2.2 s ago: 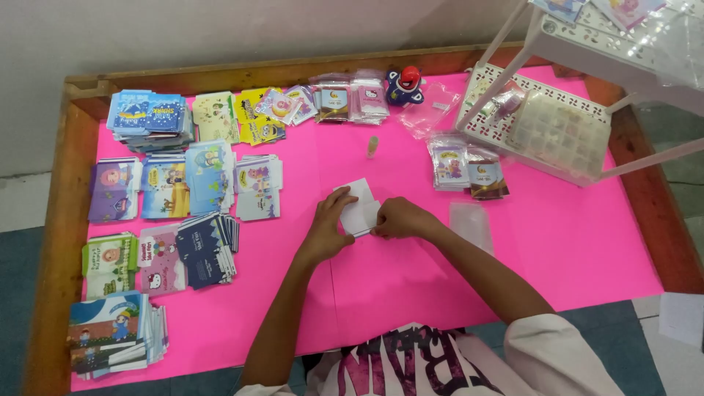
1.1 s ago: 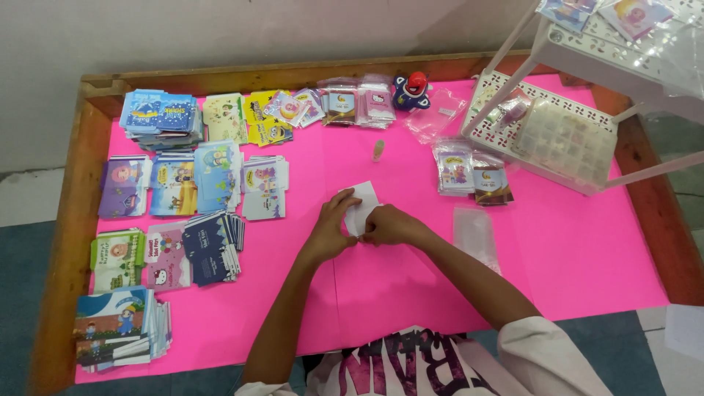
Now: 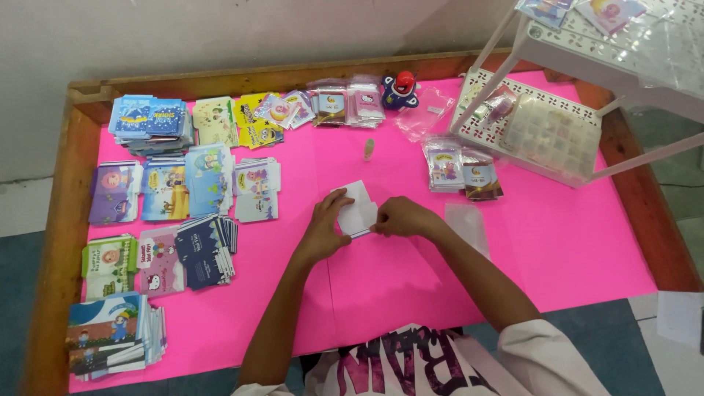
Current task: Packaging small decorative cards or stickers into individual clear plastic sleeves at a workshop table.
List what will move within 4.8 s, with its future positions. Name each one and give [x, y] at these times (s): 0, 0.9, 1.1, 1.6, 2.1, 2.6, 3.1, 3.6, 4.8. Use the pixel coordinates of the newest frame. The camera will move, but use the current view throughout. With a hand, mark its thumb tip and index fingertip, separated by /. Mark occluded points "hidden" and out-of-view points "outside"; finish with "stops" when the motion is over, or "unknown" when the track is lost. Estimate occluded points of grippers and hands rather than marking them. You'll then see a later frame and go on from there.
purple and white cartoon paper envelope: [355, 209] [358, 209] [353, 212] [365, 230] stops
left hand: [348, 242]/[354, 203] [348, 241]/[358, 211] [356, 244]/[353, 217] [363, 220]/[364, 205] [363, 214]/[365, 210] [361, 216]/[366, 214] [358, 220]/[362, 219] [353, 222]/[358, 219] [350, 221]/[357, 219]
right hand: [377, 231]/[382, 235] [400, 221]/[404, 222] [397, 218]/[397, 214] [382, 225]/[378, 202] [382, 221]/[377, 207] [384, 220]/[381, 210] [387, 220]/[380, 213] [387, 220]/[387, 214] [385, 210]/[385, 207]

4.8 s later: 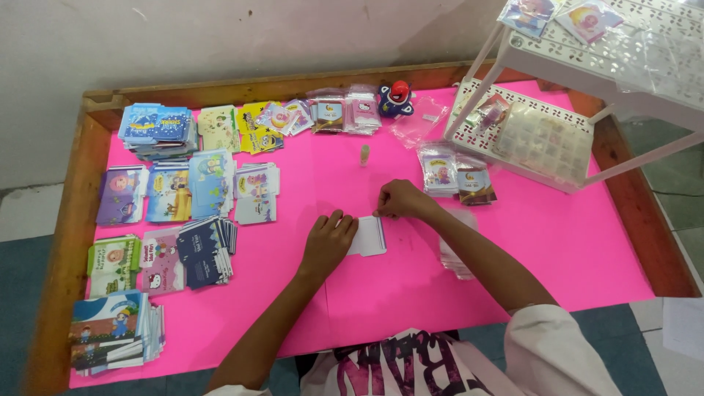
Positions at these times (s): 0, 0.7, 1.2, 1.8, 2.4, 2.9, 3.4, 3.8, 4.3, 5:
purple and white cartoon paper envelope: [362, 235] [366, 235] [364, 235] [364, 234] [364, 236] [360, 238] [354, 217] [358, 207] [359, 218] [361, 223]
left hand: [347, 225]/[354, 223] [362, 224]/[364, 219] [349, 223]/[350, 221] [351, 226]/[352, 223] [348, 228]/[352, 221] [358, 238]/[346, 222] [351, 203]/[331, 179] [354, 210]/[339, 195] [335, 212]/[350, 207] [352, 212]/[354, 211]
right hand: [382, 214]/[382, 211] [387, 213]/[387, 210] [386, 214]/[387, 211] [386, 214]/[386, 210] [385, 213]/[386, 210] [382, 212]/[380, 206] [372, 218]/[367, 213] [374, 208]/[373, 206] [382, 207]/[373, 203] [372, 209]/[373, 199]

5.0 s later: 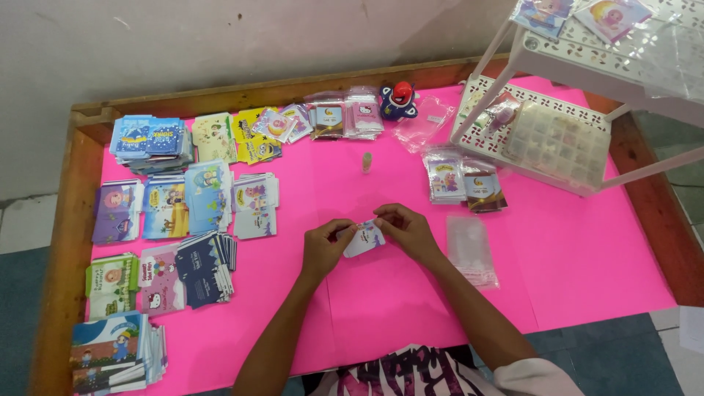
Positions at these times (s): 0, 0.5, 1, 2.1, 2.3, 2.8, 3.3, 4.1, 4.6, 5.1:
purple and white cartoon paper envelope: [363, 238] [363, 251] [363, 254] [356, 214] [366, 223] [371, 236] [372, 244] [373, 252] [358, 240] [364, 207]
right hand: [374, 223]/[374, 212] [368, 231]/[367, 231] [368, 231]/[366, 231] [361, 241]/[359, 237] [380, 221]/[380, 212] [378, 225]/[377, 216] [369, 238]/[366, 231] [372, 241]/[371, 239] [386, 231]/[385, 231] [372, 218]/[380, 204]

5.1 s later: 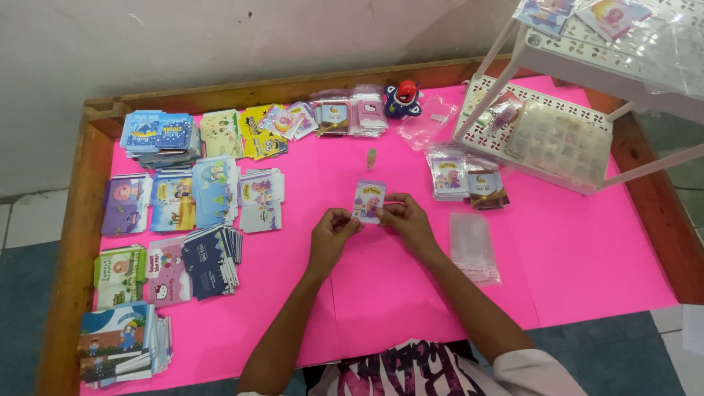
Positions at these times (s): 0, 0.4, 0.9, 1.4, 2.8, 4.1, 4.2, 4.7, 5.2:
purple and white cartoon paper envelope: [368, 202] [364, 223] [366, 226] [366, 231] [364, 234] [367, 243] [367, 243] [356, 216] [357, 219]
left hand: [355, 220]/[351, 216] [362, 221]/[356, 215] [359, 222]/[354, 212] [360, 224]/[356, 220] [360, 224]/[360, 224] [361, 228]/[363, 230] [361, 227]/[363, 229] [358, 224]/[360, 225] [362, 228]/[362, 231]
right hand: [376, 213]/[384, 200] [372, 216]/[371, 209] [375, 218]/[375, 209] [375, 222]/[375, 212] [372, 224]/[373, 218] [370, 224]/[371, 224] [369, 226]/[370, 225] [374, 224]/[375, 215] [379, 230]/[377, 224]

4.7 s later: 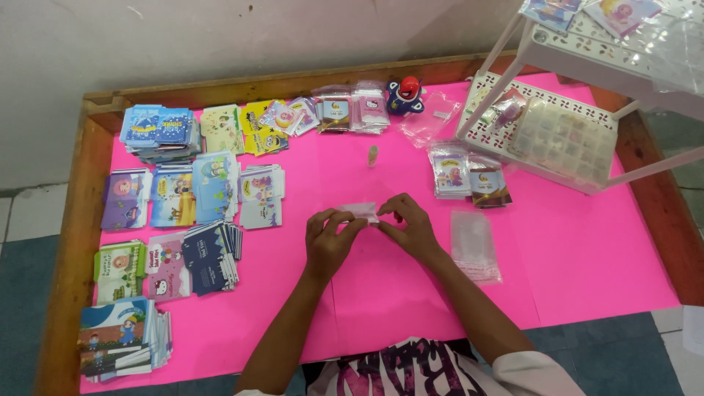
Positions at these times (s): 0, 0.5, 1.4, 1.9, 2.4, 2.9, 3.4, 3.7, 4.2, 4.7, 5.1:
purple and white cartoon paper envelope: [359, 213] [360, 216] [361, 217] [360, 214] [366, 220] [368, 223] [368, 220] [365, 217] [364, 221] [366, 225] [366, 236]
left hand: [361, 221]/[362, 222] [364, 225]/[364, 228] [367, 228]/[364, 219] [365, 221]/[364, 223] [365, 224]/[365, 222] [368, 229]/[367, 228] [358, 225]/[356, 226] [369, 230]/[346, 195] [360, 217]/[360, 208] [364, 220]/[361, 212] [367, 222]/[365, 216]

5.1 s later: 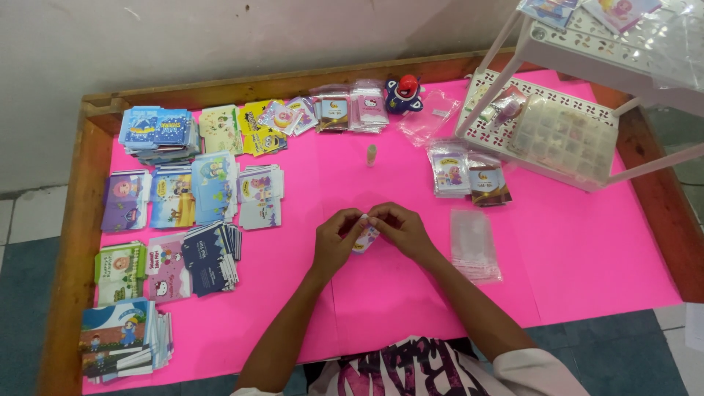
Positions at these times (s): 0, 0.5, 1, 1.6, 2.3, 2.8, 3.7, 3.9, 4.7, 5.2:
clear plastic sleeve: hidden hidden hidden hidden hidden [468, 239] [367, 203] [341, 193] [323, 199] [336, 205]
left hand: [365, 221]/[364, 215] [363, 220]/[362, 216] [362, 219]/[360, 216] [356, 217]/[363, 223] [347, 212]/[346, 213] [362, 223]/[363, 220] [350, 215]/[348, 210] [339, 209]/[339, 203] [332, 205]/[327, 204] [353, 215]/[347, 211]
right hand: [370, 224]/[369, 219] [370, 221]/[371, 213] [374, 216]/[378, 204] [374, 217]/[374, 214] [402, 227]/[405, 229] [460, 229]/[465, 224] [377, 205]/[380, 194] [372, 247]/[372, 215] [374, 224]/[387, 199] [364, 225]/[383, 207]

